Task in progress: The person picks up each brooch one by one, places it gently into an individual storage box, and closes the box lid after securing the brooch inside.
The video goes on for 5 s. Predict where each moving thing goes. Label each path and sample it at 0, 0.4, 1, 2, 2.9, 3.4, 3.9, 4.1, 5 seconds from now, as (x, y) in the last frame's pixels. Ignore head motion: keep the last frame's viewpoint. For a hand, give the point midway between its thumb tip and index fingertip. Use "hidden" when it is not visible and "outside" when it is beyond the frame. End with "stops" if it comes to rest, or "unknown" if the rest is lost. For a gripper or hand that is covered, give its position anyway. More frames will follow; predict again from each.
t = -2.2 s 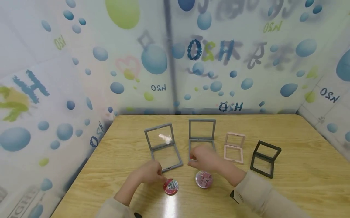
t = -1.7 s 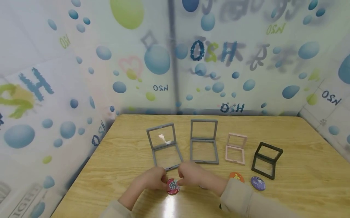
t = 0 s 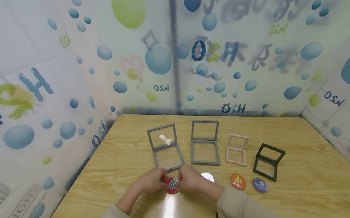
red round brooch: (172, 185) (172, 179) (171, 166) (170, 154) (170, 156) stops
left hand: (164, 186) (164, 178) (163, 164) (161, 154) stops
right hand: (177, 185) (175, 180) (173, 167) (171, 155) (171, 157) stops

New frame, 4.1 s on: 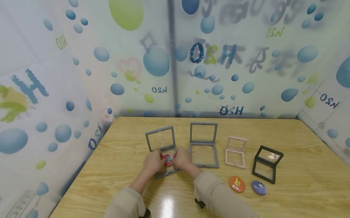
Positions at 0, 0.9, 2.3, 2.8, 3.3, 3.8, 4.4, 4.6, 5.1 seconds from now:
gray hinged storage box: (164, 151) (164, 151) (163, 152) (164, 153) (165, 156) (166, 160) stops
left hand: (161, 160) (160, 158) (145, 138) (147, 141) (149, 143) (152, 149) (155, 159) (156, 161) (158, 165)
right hand: (171, 161) (170, 161) (177, 168) stops

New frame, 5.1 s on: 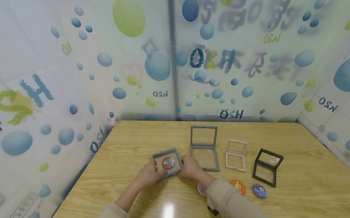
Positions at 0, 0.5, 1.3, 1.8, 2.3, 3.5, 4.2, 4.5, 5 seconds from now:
pink round brooch: (205, 187) (205, 187) (205, 187) (205, 187) (205, 187) (206, 187) (205, 186) (205, 184) (205, 175)
left hand: (158, 168) (159, 165) (160, 165) (160, 166) (159, 166) (198, 189) (197, 187) (196, 183) (196, 175)
right hand: (177, 172) (177, 172) (178, 172) (178, 172) (179, 170) (211, 190) (209, 190) (210, 187) (209, 178)

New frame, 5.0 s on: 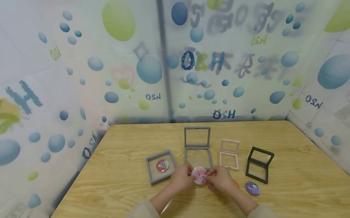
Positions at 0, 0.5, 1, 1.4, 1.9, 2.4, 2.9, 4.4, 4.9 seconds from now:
pink round brooch: (200, 176) (199, 163) (198, 156) (198, 155) (198, 157) stops
left hand: (191, 175) (191, 164) (190, 157) (190, 156) (190, 157) (190, 157) (190, 157) (188, 154) (180, 138)
right hand: (204, 179) (203, 167) (202, 159) (202, 158) (201, 160) (201, 160) (201, 160) (203, 158) (203, 165)

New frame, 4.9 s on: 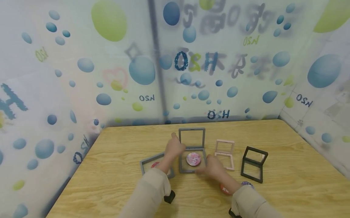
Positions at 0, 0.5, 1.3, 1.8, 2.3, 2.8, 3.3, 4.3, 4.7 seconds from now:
gray hinged storage box: (192, 150) (192, 150) (193, 159) stops
left hand: (175, 139) (178, 135) (183, 143) (183, 154) (182, 156) (182, 159) (183, 160) stops

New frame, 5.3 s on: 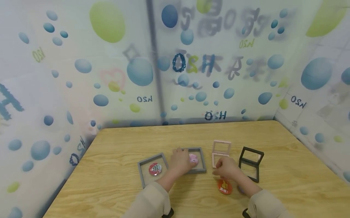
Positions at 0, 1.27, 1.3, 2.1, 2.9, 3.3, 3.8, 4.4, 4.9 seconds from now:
orange round brooch: (225, 187) (223, 186) (223, 185) (222, 165) (223, 160) stops
left hand: (189, 160) (217, 187) (216, 187) (215, 164) (214, 159) (214, 161) (213, 162) (213, 162) (209, 151)
right hand: (212, 172) (225, 188) (225, 188) (223, 167) (224, 162) (223, 162) (223, 163) (224, 163) (226, 168)

